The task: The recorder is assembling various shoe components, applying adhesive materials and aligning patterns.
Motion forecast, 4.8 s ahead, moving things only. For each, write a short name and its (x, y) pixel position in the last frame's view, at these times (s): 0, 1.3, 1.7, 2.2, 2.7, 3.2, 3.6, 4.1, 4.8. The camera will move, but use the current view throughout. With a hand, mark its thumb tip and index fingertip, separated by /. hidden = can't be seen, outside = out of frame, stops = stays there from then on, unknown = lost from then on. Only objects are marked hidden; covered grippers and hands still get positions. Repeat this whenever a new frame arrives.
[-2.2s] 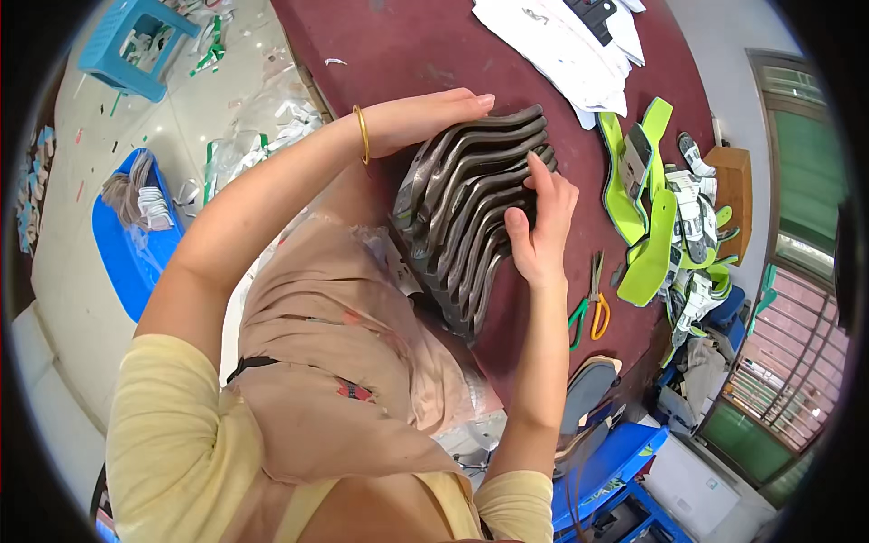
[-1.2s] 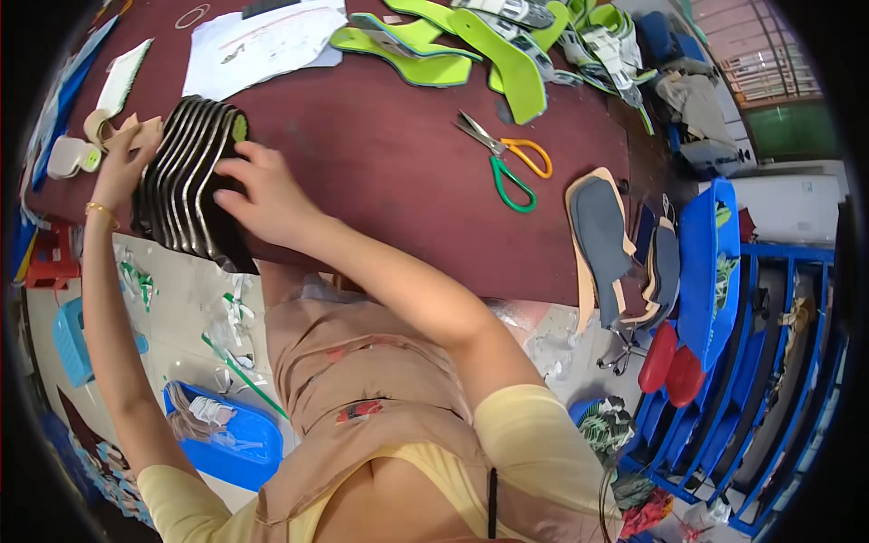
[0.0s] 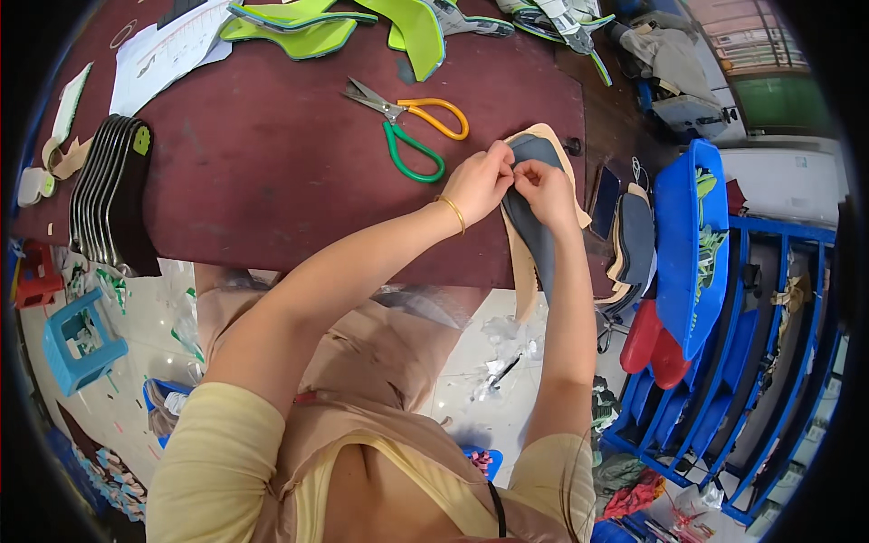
gray-backed bronze leather cover: (540, 206) (564, 235) (576, 267) (567, 246) (615, 377) (649, 502) (290, 251) (227, 176) (173, 199)
lime-green insole with blue edge: (415, 30) (415, 30) (415, 30) (415, 30) (415, 30) (415, 30) (415, 30) (415, 30) (388, 14)
left hand: (502, 174)/(500, 157) (515, 171)/(508, 162) (518, 183)/(512, 174) (543, 219)/(560, 209) (539, 223)/(555, 208) (547, 311)/(582, 253) (331, 234)/(330, 183) (238, 184)/(250, 173) (394, 54)/(384, 12)
right hand: (518, 178)/(520, 175) (592, 243)/(588, 244) (605, 321)/(603, 320) (591, 265)/(588, 277) (639, 449)/(637, 444) (652, 520)/(655, 514) (318, 189)/(353, 197) (476, 43)/(485, 21) outside

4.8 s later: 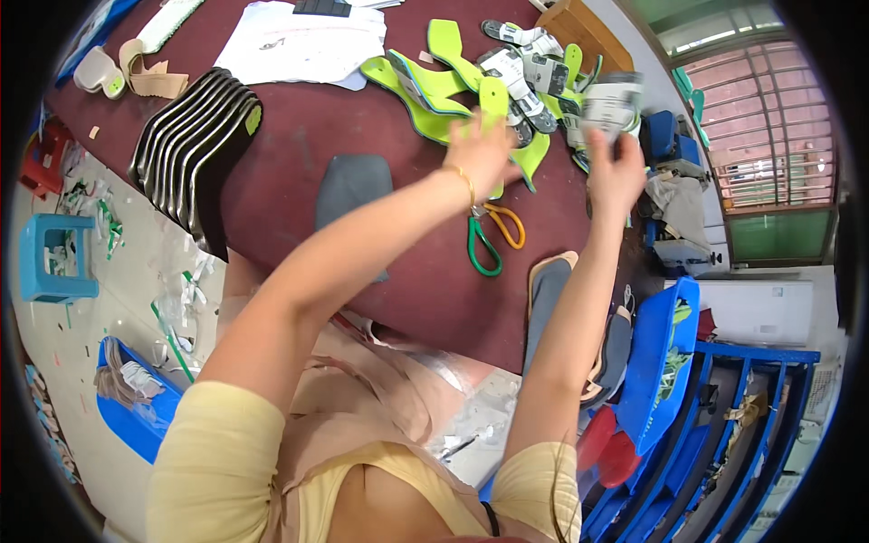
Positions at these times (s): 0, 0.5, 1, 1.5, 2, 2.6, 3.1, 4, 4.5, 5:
lime-green insole with white labeled underside: (611, 109) (454, 274) (417, 248) (444, 289) (401, 233) (455, 303) (466, 317) (464, 295) (445, 326) (454, 325)
lime-green insole with blue edge: (508, 136) (488, 156) stops
left hand: (509, 176)/(516, 141) (454, 307)/(468, 221) (408, 230)/(425, 174) (432, 277)/(472, 219) (379, 194)/(421, 163) (450, 344)/(479, 270) (448, 364)/(493, 317) (497, 282)/(481, 237) (448, 258)/(452, 263) (367, 245)/(354, 259)
right hand: (592, 139)/(605, 145) (478, 279)/(482, 280) (506, 428)/(504, 433) (434, 348)/(448, 337) (453, 400)/(447, 405) (487, 340)/(492, 338) (512, 353)/(522, 344) (448, 323)/(465, 305) (458, 344)/(439, 321) (476, 332)/(448, 326)

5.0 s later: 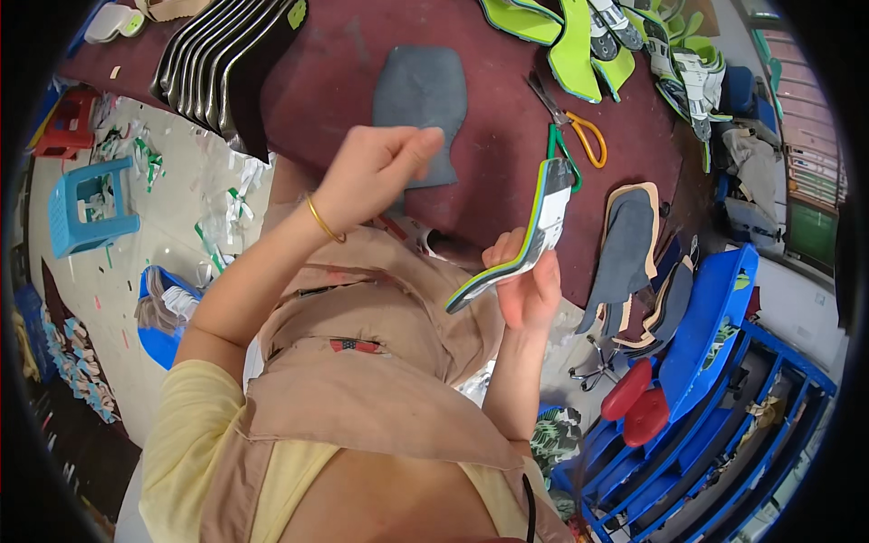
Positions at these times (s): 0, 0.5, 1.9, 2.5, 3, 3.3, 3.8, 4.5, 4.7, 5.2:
gray-backed bronze leather cover: (420, 109) (421, 126) (476, 189) (466, 230) (459, 230) (463, 209) (486, 208) (511, 171) (492, 157) (488, 167)
lime-green insole with white labeled underside: (532, 238) (538, 224) (473, 202) (462, 250) (454, 250) (483, 220) (510, 222) (497, 179) (478, 158) (476, 171)
left hand: (433, 134)/(417, 152) (429, 74)/(418, 60) (473, 160)/(498, 162) (463, 156)/(489, 174) (461, 156)/(483, 174) (473, 162)/(490, 170) (469, 224)/(470, 214) (418, 77)/(482, 133) (380, 105)/(436, 132) (415, 74)/(465, 113)
right hand: (557, 249)/(524, 238) (590, 226)/(567, 201) (511, 244)/(533, 214) (482, 255)/(474, 233) (481, 274)/(468, 244) (513, 214)/(503, 184) (555, 213)/(532, 180) (463, 208)/(478, 190) (424, 199)/(445, 192) (434, 217)/(450, 196)

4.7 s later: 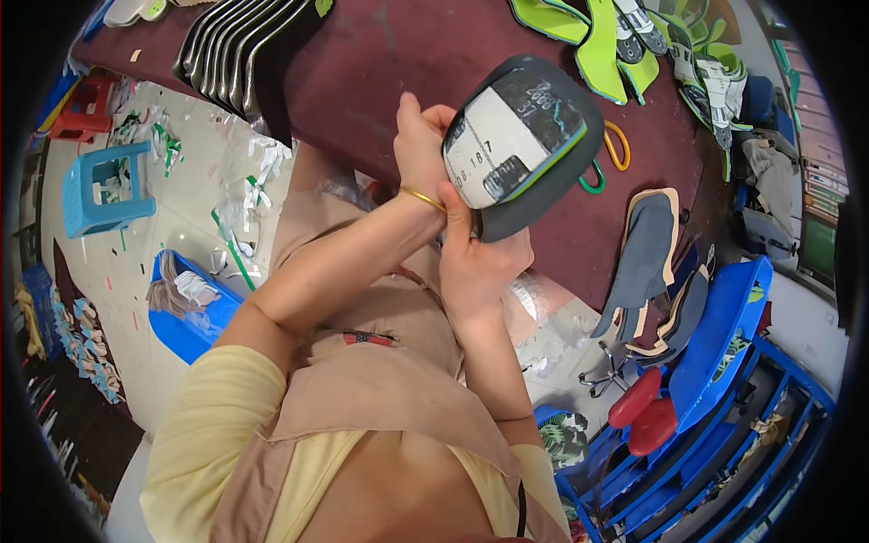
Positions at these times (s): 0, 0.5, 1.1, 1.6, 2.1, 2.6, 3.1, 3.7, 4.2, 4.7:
gray-backed bronze leather cover: (520, 152) (517, 162) (507, 147) (472, 132) (450, 123) (483, 140) (488, 148) (480, 162) (465, 99) (475, 132)
lime-green insole with white labeled underside: (505, 152) (503, 165) (506, 161) (477, 140) (458, 129) (486, 148) (493, 156) (480, 168) (471, 105) (480, 140)
left hand: (408, 95)/(463, 124) (445, 65)/(494, 107) (515, 208)/(528, 175) (509, 196)/(525, 144) (510, 176)/(514, 163) (497, 221)/(514, 195) (517, 243)/(532, 202) (485, 194)/(509, 183) (492, 173)/(496, 170) (478, 158)/(497, 158)
right hand: (450, 190)/(472, 185) (459, 209)/(476, 189) (513, 217)/(511, 196) (522, 175)/(511, 168) (517, 209)/(506, 168) (515, 173)/(515, 208) (529, 182)/(518, 215) (507, 177)/(491, 169) (525, 190)/(537, 164) (548, 197)/(553, 188)

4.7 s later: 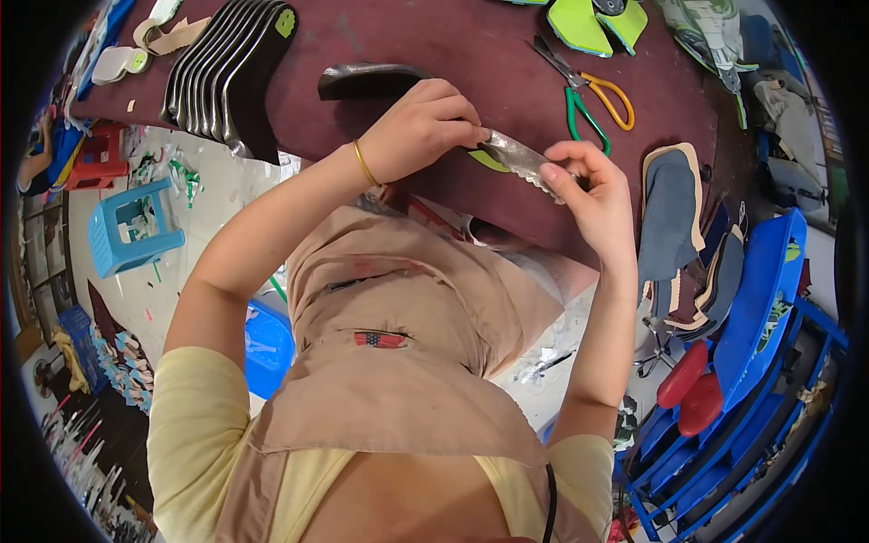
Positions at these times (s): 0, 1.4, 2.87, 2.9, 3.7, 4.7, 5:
gray-backed bronze leather cover: (455, 115) (454, 205) (433, 270) (436, 273) (432, 275) (449, 235) (449, 235)
lime-green insole with white labeled underside: (462, 122) (471, 193) (434, 263) (438, 266) (433, 267) (452, 226) (453, 226)
scissors with green and orange handles: (577, 86) (577, 86) (511, 180) (513, 180) (511, 191) (575, 105) (575, 105)
left hand: (465, 141)/(482, 137) (482, 199)/(494, 154) (445, 91)/(458, 121) (449, 94)/(464, 125) (451, 142)/(466, 159) (454, 105)/(476, 114) (469, 106)/(483, 125)
right hand: (544, 169)/(549, 160) (496, 205)/(499, 199) (466, 247)/(517, 142) (466, 243)/(516, 139) (484, 215)/(513, 159) (486, 141)/(483, 153) (477, 146)/(487, 169)

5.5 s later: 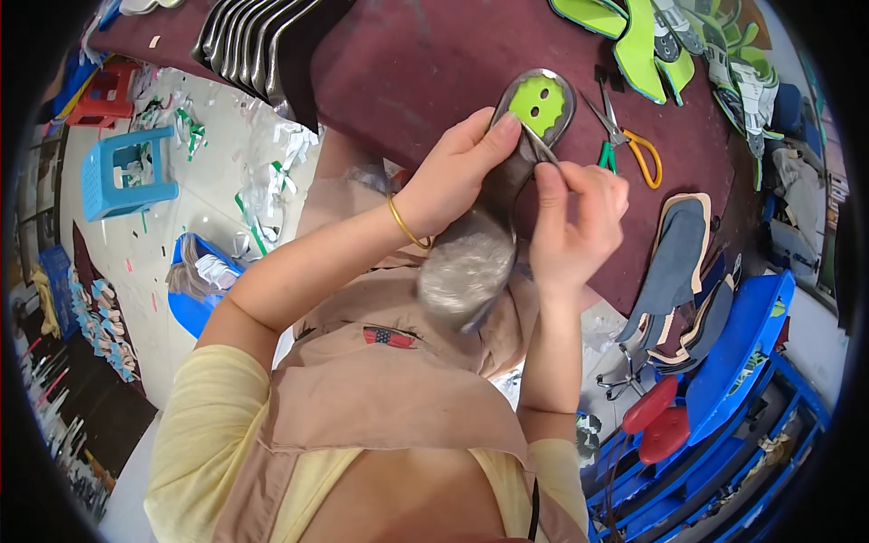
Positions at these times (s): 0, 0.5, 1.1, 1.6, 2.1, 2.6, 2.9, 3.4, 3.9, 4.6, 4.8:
gray-backed bronze leather cover: (489, 220) (500, 227) (561, 140) (458, 114) (440, 110) (365, 33) (384, 28) (366, 38) stops
lime-green insole with white labeled underside: (493, 213) (505, 228) (570, 135) (461, 116) (444, 111) (367, 32) (387, 26) (370, 36) stops
gray-backed bronze leather cover: (673, 258) (673, 258) (673, 258) (673, 258) (673, 258) (673, 258) (682, 256) (689, 293) (635, 258) (525, 124) (524, 127)
left hand: (514, 119)/(538, 134) (540, 192)/(543, 222) (575, 179)/(558, 131) (425, 112)/(434, 75) (441, 99)/(421, 79) (322, 58)/(321, 20) (388, 30)/outside (653, 262)/(662, 250) (620, 231)/(624, 204) (496, 97)/(495, 74) (490, 98)/(488, 77)
right hand: (531, 173)/(556, 169) (584, 153)/(557, 147) (538, 201)/(587, 131) (516, 149)/(538, 121) (494, 144)/(507, 110) (563, 180)/(580, 163) (672, 227)/(682, 229) (700, 305)/(702, 298) (634, 268)/(644, 260) (743, 117)/(766, 111) (743, 114)/(769, 116)

